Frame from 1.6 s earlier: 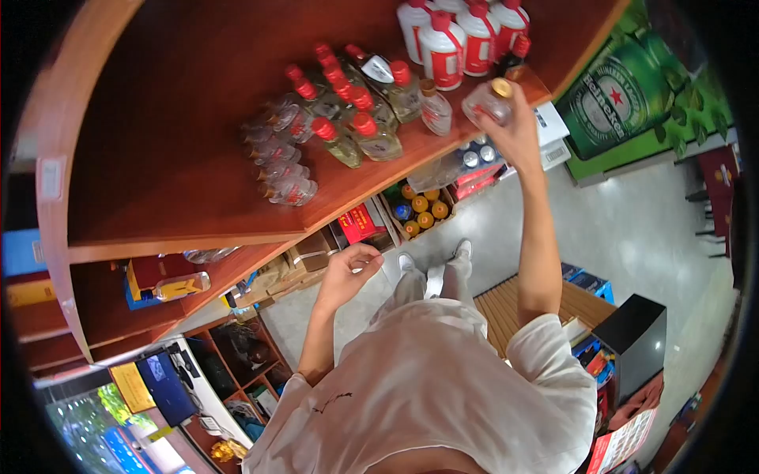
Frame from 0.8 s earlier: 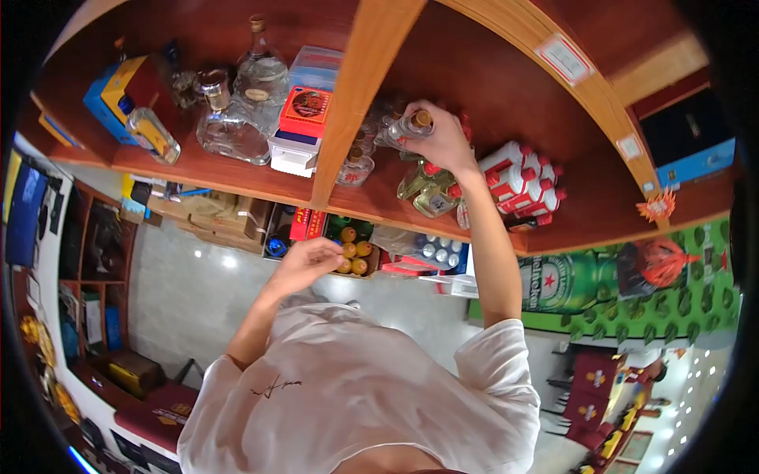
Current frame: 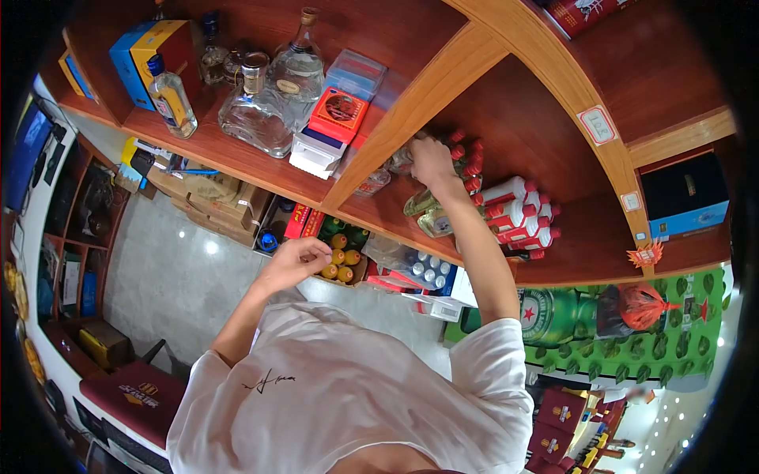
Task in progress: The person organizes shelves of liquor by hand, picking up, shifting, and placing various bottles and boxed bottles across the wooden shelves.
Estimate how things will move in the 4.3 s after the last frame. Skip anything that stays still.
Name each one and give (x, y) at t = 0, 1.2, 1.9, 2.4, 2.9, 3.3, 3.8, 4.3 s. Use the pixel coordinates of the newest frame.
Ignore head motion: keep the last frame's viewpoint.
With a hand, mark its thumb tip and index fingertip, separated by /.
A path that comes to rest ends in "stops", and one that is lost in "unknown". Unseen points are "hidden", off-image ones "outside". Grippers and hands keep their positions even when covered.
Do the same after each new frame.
small greenish glass bottle with red cap: hidden (478, 185) (490, 177) (485, 174) (488, 168) stops
small greenish glass bottle with red cap: (479, 217) (479, 217) (479, 217) (479, 217) (479, 217) (483, 204) (478, 178) (487, 181)
left hand: (327, 261)/(328, 256) (379, 279)/(380, 273) (394, 274)/(394, 267) (388, 270)/(388, 261) (416, 232)/(409, 218) (423, 216)/(417, 194) (419, 208)/(415, 188) (413, 205)/(410, 185)
right hand: (417, 163)/(411, 149) (482, 175)/(488, 167) (492, 165)/(501, 160) (488, 163)/(499, 160) (499, 208)/(506, 197) (496, 203)/(497, 192) (490, 177)/(494, 165) (508, 182)/(515, 167)

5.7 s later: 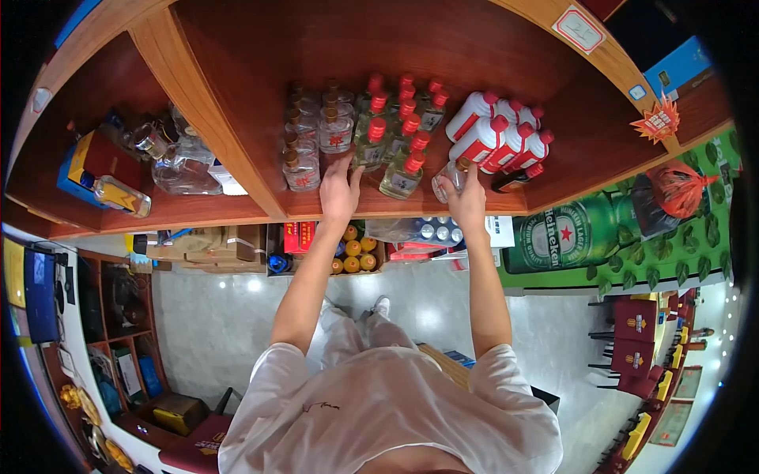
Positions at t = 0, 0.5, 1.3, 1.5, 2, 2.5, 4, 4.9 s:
small clear bottle with gold cap: (449, 180) (448, 179) (447, 177) (470, 183) (348, 157) (328, 147) (335, 146) (335, 146)
small greenish glass bottle with red cap: (402, 177) (402, 177) (402, 177) (402, 177) (402, 177) (402, 177) (401, 175) (375, 161)
left hand: (359, 168)/(349, 154) (359, 161)/(352, 147) (359, 162)/(351, 148) (357, 201)/(354, 194) (296, 299)/(298, 297) (274, 307)/(276, 306) (414, 202)/(385, 164) (393, 178)/(366, 162)
right hand: (444, 180)/(465, 163) (447, 181)/(460, 161) (446, 180)/(459, 164) (472, 185)/(484, 168) (343, 178)/(340, 143) (330, 161)/(319, 139) (430, 191)/(441, 163) (413, 173)/(421, 157)

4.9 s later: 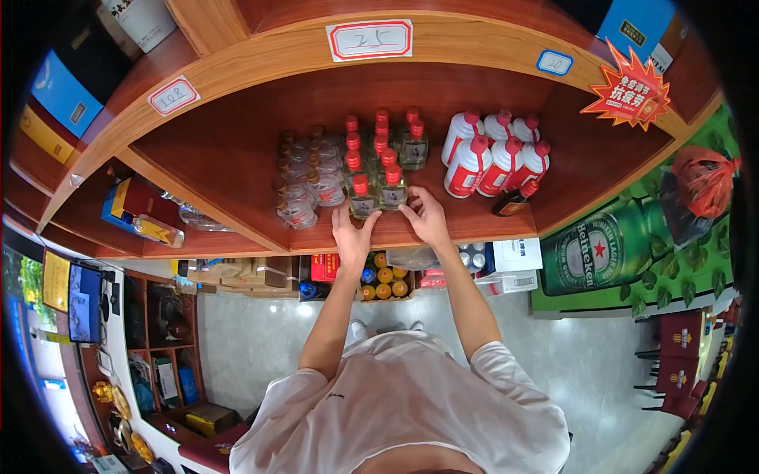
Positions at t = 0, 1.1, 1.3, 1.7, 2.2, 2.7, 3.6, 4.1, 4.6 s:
left hand: (377, 213)/(351, 200) (368, 207)/(348, 191) (369, 206)/(348, 191) (368, 204)/(347, 190) (364, 223)/(346, 205) (333, 302)/(337, 293) (319, 313)/(324, 306) (313, 305)/(316, 297) (323, 218)/(317, 222)
right hand: (401, 206)/(408, 189) (400, 206)/(406, 187) (400, 208)/(407, 190) (399, 211)/(407, 190) (404, 211)/(410, 189) (408, 206)/(409, 192) (414, 179)/(424, 153) (413, 152)/(429, 132) (410, 156)/(429, 136)

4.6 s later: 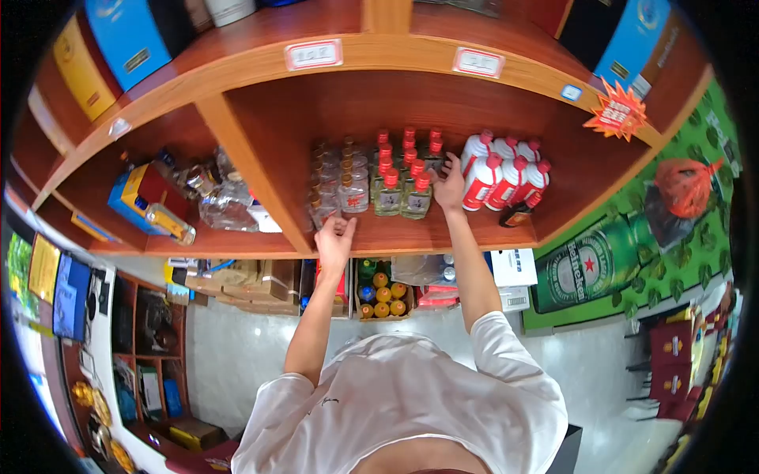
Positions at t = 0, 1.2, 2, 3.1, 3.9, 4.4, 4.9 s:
small dark liquor bottle with red cap: (518, 212) (464, 242) (391, 218) stops
left hand: (353, 219)/(346, 224) (348, 220)/(343, 235) (365, 232)/(356, 230) (370, 234)/(367, 225) (329, 409)/(330, 412) (289, 389)/(291, 388) (263, 425)/(266, 426)
right hand: (431, 170)/(448, 153) (444, 249)/(474, 229) (373, 228)/(408, 210) (386, 232)/(401, 219) (391, 235)/(403, 221) (392, 240)/(404, 231) (353, 383)/(358, 380)

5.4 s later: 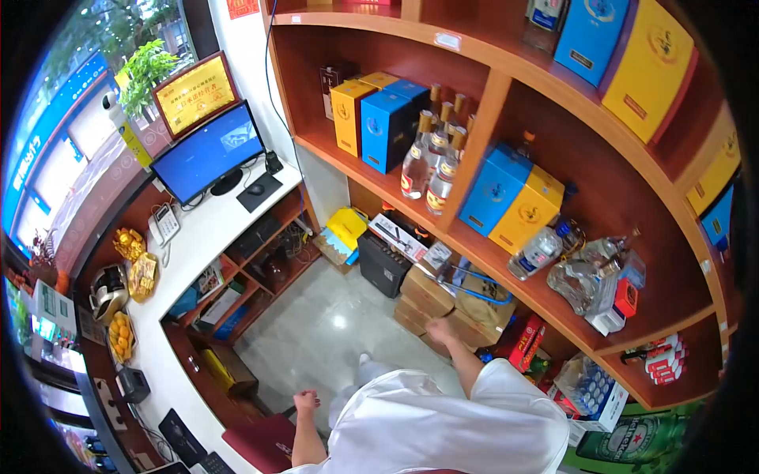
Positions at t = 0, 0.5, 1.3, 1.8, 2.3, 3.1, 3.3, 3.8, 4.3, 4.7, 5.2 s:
small dark liquor bottle with red cap: hidden outside outside outside outside (347, 248) (351, 321) (364, 334) (441, 441) outside (570, 462)
large clear bottle with blue cap: hidden hidden outside outside outside outside outside outside (318, 77) (524, 379) (615, 402)
left hand: (312, 391)/(314, 390) (300, 357)/(298, 354) (294, 50)/(297, 50) outside outside outside outside outside (325, 98)/(352, 37) (500, 397)/(534, 369) (606, 425)/(620, 401)
right hand: (427, 326)/(425, 331) (425, 376)/(431, 379) (388, 301)/(388, 307) (321, 392)/(318, 394) (381, 204)/(402, 206) (322, 227)/(370, 225) (338, 302)/(377, 314) (348, 317)/(390, 320) (430, 440)/(464, 432) outside/(499, 470) (584, 456)/(586, 450)

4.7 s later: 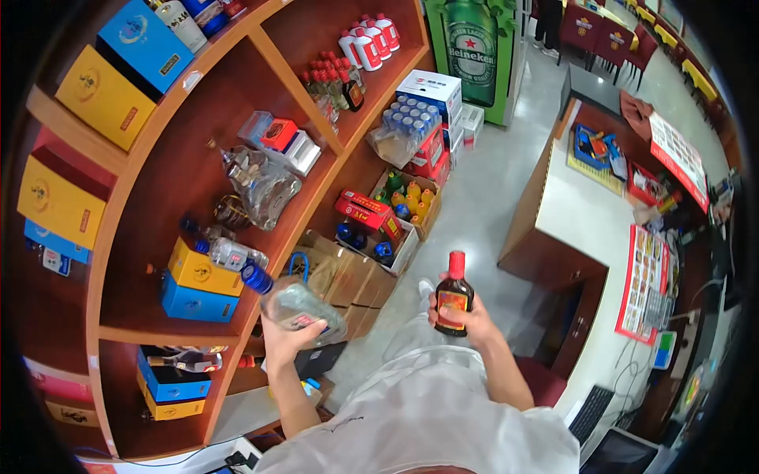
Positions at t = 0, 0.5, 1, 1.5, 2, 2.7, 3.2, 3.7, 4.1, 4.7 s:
small dark liquor bottle with red cap: (453, 300) (454, 155) (352, 86) (324, 95) (329, 104) (336, 108) stops
large clear bottle with blue cap: (296, 307) (364, 134) (341, 137) (360, 143) (351, 144) (351, 134) (350, 119) (352, 116) (348, 99) outside
left hand: (322, 324)/(295, 289) (386, 141)/(366, 124) (366, 129)/(339, 133) (384, 126)/(350, 138) (376, 127)/(343, 138) (375, 120)/(345, 129) (373, 109)/(345, 114) (375, 109)/(349, 113) (372, 94)/(344, 97) outside
right hand: (441, 312)/(441, 275) (442, 145)/(440, 139) (347, 88)/(340, 82) (327, 96)/(316, 90) (330, 104)/(320, 99) (326, 67)/(313, 60) (349, 104)/(354, 104) (350, 103)/(357, 103) (350, 102)/(353, 102) (361, 86)/(364, 90)

